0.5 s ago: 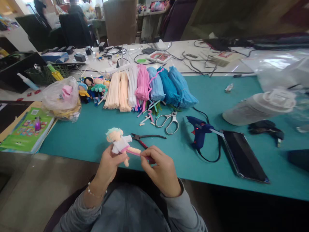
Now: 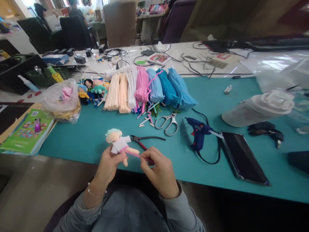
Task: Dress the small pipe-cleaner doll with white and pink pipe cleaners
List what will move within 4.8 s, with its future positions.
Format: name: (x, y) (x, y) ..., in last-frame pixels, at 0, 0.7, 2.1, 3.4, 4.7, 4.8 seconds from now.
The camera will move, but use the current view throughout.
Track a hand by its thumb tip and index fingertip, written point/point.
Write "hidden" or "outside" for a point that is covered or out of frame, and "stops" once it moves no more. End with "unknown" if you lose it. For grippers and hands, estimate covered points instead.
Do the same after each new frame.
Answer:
small pipe-cleaner doll in white top: (120, 144) (116, 128) stops
long pink pipe cleaner: (136, 155) (147, 156) (148, 168) (156, 149) (163, 155) (162, 155)
red and black cutting pliers: (141, 140) (141, 140) (141, 140) (137, 163) (137, 160) (136, 161)
left hand: (127, 153)/(123, 146) (114, 131)/(111, 130) (135, 159)/(135, 165) (120, 147)/(119, 151) (123, 149)/(124, 152) (123, 149)/(124, 152)
right hand: (144, 156)/(142, 162) (152, 156)/(152, 163) (141, 160)/(138, 167) (143, 171)/(135, 159) (142, 167)/(134, 156) (142, 167)/(134, 156)

